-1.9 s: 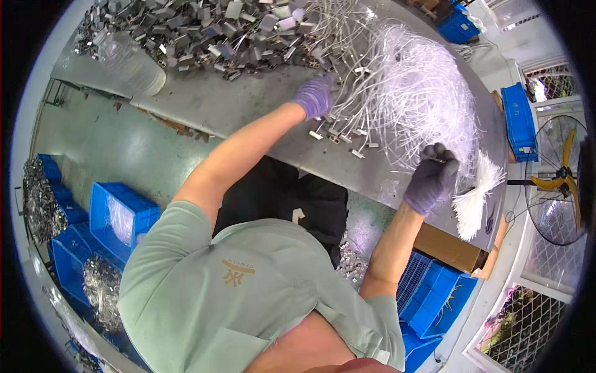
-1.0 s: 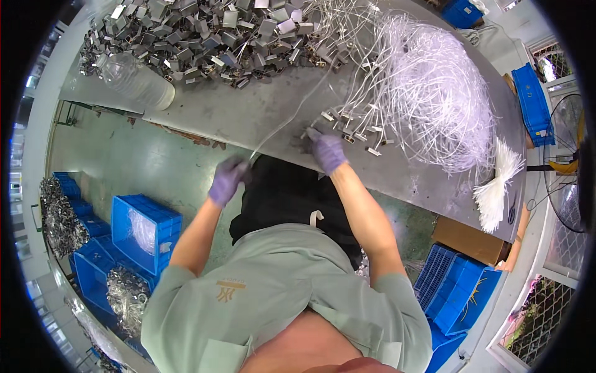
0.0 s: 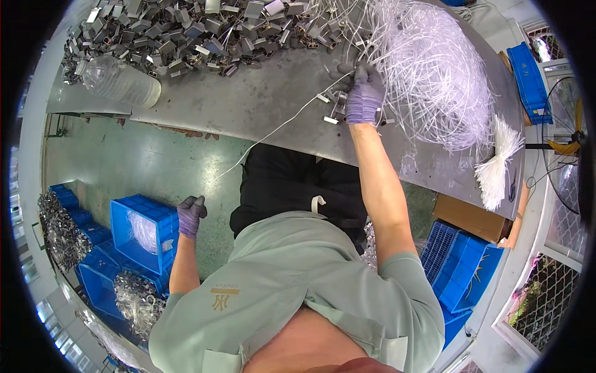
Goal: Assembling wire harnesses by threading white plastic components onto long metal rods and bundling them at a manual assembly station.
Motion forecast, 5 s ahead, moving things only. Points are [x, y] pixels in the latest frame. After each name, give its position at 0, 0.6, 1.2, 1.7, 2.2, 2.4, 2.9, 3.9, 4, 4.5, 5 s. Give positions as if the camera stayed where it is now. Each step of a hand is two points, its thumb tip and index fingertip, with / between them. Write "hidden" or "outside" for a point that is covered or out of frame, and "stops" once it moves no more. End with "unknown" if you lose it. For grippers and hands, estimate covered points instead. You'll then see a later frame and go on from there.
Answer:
white wire with metal end piece: [271, 133] [303, 105] [298, 82] hidden hidden hidden hidden hidden hidden hidden hidden
clear plastic tubing: [386, 51] [359, 57] [336, 33] hidden hidden hidden hidden hidden hidden hidden hidden
bunch of clear plastic tubes: hidden hidden hidden hidden hidden hidden [420, 118] [422, 161] [434, 179] [441, 195] [469, 214]
left hand: [202, 198]/[200, 209] [235, 173]/[233, 189] [244, 139]/[261, 145] [308, 130]/[302, 109] [275, 151]/[270, 139] [279, 151]/[272, 142] [294, 154]/[292, 148] [408, 229]/[405, 221] [412, 237]/[410, 228] [444, 203]/[434, 196] [415, 131]/[412, 140]
right hand: [360, 65]/[355, 63] [311, 98]/[309, 104] [261, 146]/[264, 146] [393, 116]/[396, 113] [403, 120]/[409, 114] [412, 114]/[412, 113] [413, 144]/[417, 149] [380, 226]/[382, 215] [384, 230]/[389, 217] [381, 234]/[379, 230] [463, 314]/[458, 311]

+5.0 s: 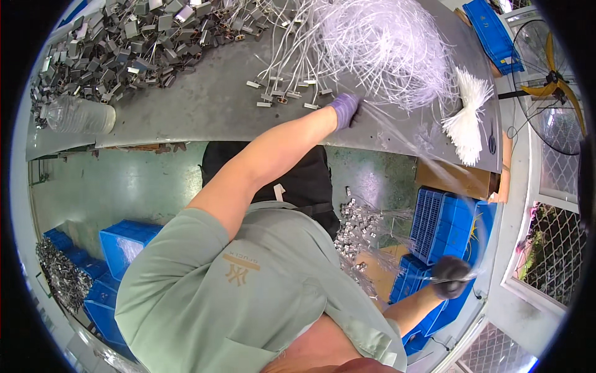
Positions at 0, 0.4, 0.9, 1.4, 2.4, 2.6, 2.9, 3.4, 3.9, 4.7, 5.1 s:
white wire with metal end piece: hidden hidden hidden [264, 11] [214, 72] [201, 106] [210, 142] [216, 137] [211, 123] [229, 103] [258, 58]
bunch of clear plastic tubes: [438, 170] [421, 125] [343, 97] [351, 95] [315, 88] [293, 86] [283, 73] [318, 50] [304, 45] [280, 49] [287, 43]
left hand: [364, 96]/[363, 106] [330, 116]/[331, 115] [264, 55]/[262, 47] [256, 64]/[255, 59] [189, 135]/[177, 111] [176, 183]/[163, 160] [181, 224]/[176, 207] [174, 218]/[168, 204] [178, 204]/[174, 187] [196, 167]/[205, 132] [230, 108]/[226, 74]
right hand: [455, 282]/[448, 279] [445, 132]/[442, 124] [355, 119]/[355, 115] [355, 112]/[357, 109] [264, 109]/[268, 109] [239, 103]/[241, 103] [238, 87]/[242, 86] [274, 49]/[274, 47] [254, 60]/[252, 61] [236, 87]/[239, 93] [243, 86]/[247, 92]

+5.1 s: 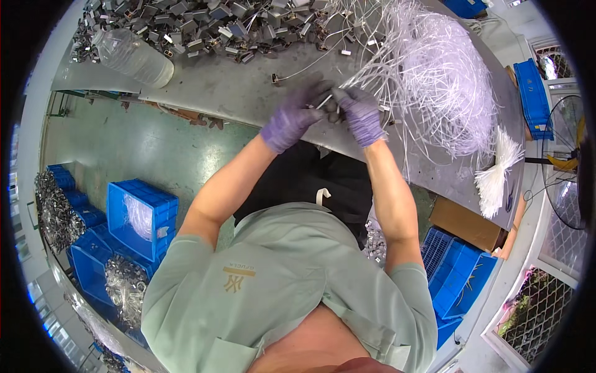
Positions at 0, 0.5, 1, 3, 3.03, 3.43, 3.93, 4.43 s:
white wire with metal end piece: [316, 61] [324, 59] [275, 127] [309, 108] [309, 109] [327, 101] [331, 91] [375, 66]
bunch of clear plastic tubes: [386, 70] [391, 72] [368, 81] [417, 41] [420, 40] [410, 49] [383, 61] [418, 51]
left hand: [328, 112]/[324, 75] [285, 88]/[283, 80] [221, 188]/[218, 199] [249, 161]/[245, 176] [251, 161]/[246, 176] [271, 148]/[266, 166] [273, 119]/[285, 143] [345, 83]/[339, 66]
right hand: [335, 92]/[333, 98] [348, 98]/[346, 97] [307, 90]/[306, 89] [361, 68]/[359, 71] [368, 64]/[365, 67] [358, 74]/[354, 80] [334, 91]/[332, 90] [404, 72]/[402, 75]

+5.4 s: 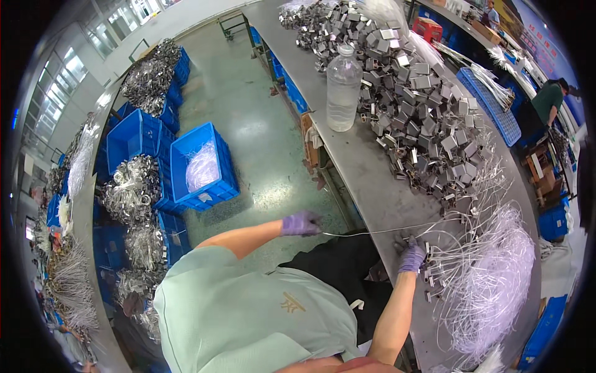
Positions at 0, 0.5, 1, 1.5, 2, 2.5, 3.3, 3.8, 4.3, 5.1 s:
white wire with metal end piece: [382, 231] [358, 234] [358, 229] [360, 231] [360, 231] [365, 234] [400, 245] [417, 249] [464, 247] hidden
bunch of clear plastic tubes: [452, 248] [467, 236] [472, 234] [471, 236] [476, 239] [480, 236] [479, 247] [466, 248] [477, 256] [468, 249]
left hand: [319, 231]/[316, 231] [283, 234]/[279, 232] [287, 229]/[282, 226] [287, 229]/[284, 226] [289, 229]/[286, 226] [294, 229]/[290, 227] [332, 238]/[328, 240] [366, 236]/[363, 239] [423, 239]/[419, 241] [430, 222]/[437, 214]
right hand: [411, 235]/[411, 231] [437, 229]/[438, 226] [448, 236]/[449, 233] [443, 230]/[443, 226] [448, 233]/[449, 230] [451, 235]/[452, 233] [443, 243]/[440, 242] [420, 247]/[417, 247] [440, 257]/[439, 256] [439, 263]/[437, 257]

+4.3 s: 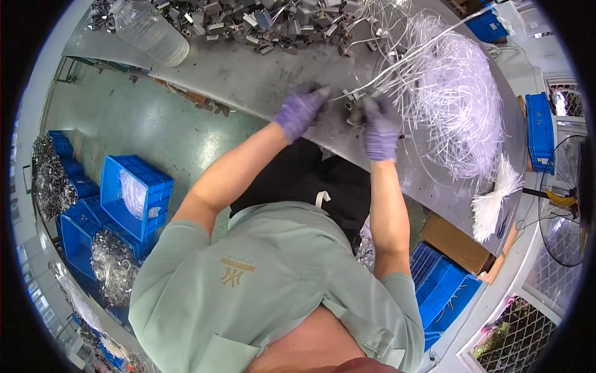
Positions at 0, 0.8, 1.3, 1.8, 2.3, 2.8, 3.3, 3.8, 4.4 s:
white wire with metal end piece: [366, 40] [371, 46] [282, 107] [264, 114] [287, 106] [293, 92] [296, 110] [322, 106] [341, 107]
bunch of clear plastic tubes: [412, 75] [398, 72] [382, 57] [400, 48] [395, 48] [412, 46] [379, 79] [397, 65] [409, 66]
left hand: [330, 91]/[330, 96] [336, 70]/[339, 57] [231, 157]/[231, 165] [210, 164]/[212, 175] [233, 156]/[237, 165] [267, 158]/[272, 160] [256, 160]/[260, 156] [272, 151]/[282, 141] [282, 150]/[290, 138]
right hand: [366, 98]/[365, 97] [372, 104]/[368, 98] [336, 71]/[334, 69] [370, 64]/[367, 60] [344, 73]/[342, 70] [376, 53]/[368, 58] [311, 99]/[318, 91] [330, 96]/[323, 103] [375, 84]/[368, 86]

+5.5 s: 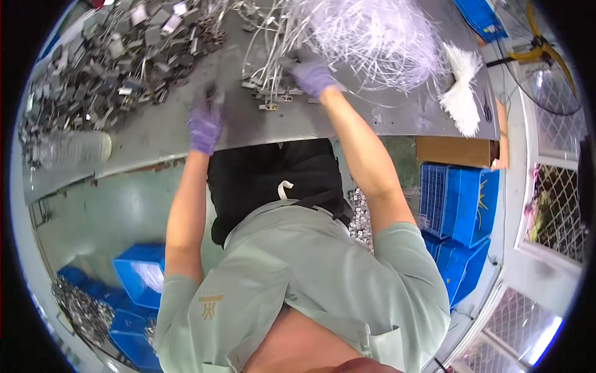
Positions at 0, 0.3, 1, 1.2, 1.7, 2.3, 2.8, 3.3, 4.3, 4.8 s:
clear plastic tubing: hidden hidden hidden [362, 101] [370, 101] [373, 95] [376, 105] [373, 106] [309, 100] [307, 86]
left hand: [223, 94]/[212, 83] [223, 113]/[217, 104] [222, 114]/[219, 107] [220, 116]/[217, 108] [221, 114]/[218, 107] [220, 115]/[217, 108] [221, 114]/[218, 108] [340, 151]/[341, 145] [314, 124]/[306, 108] [265, 139]/[268, 112]
right hand: [284, 61]/[288, 60] [391, 95]/[392, 91] [382, 97]/[381, 89] [396, 104]/[397, 97] [402, 112]/[403, 104] [403, 107]/[404, 104] [402, 128]/[401, 129] [344, 155]/[348, 145] [306, 131]/[304, 124] [332, 87]/[329, 91]

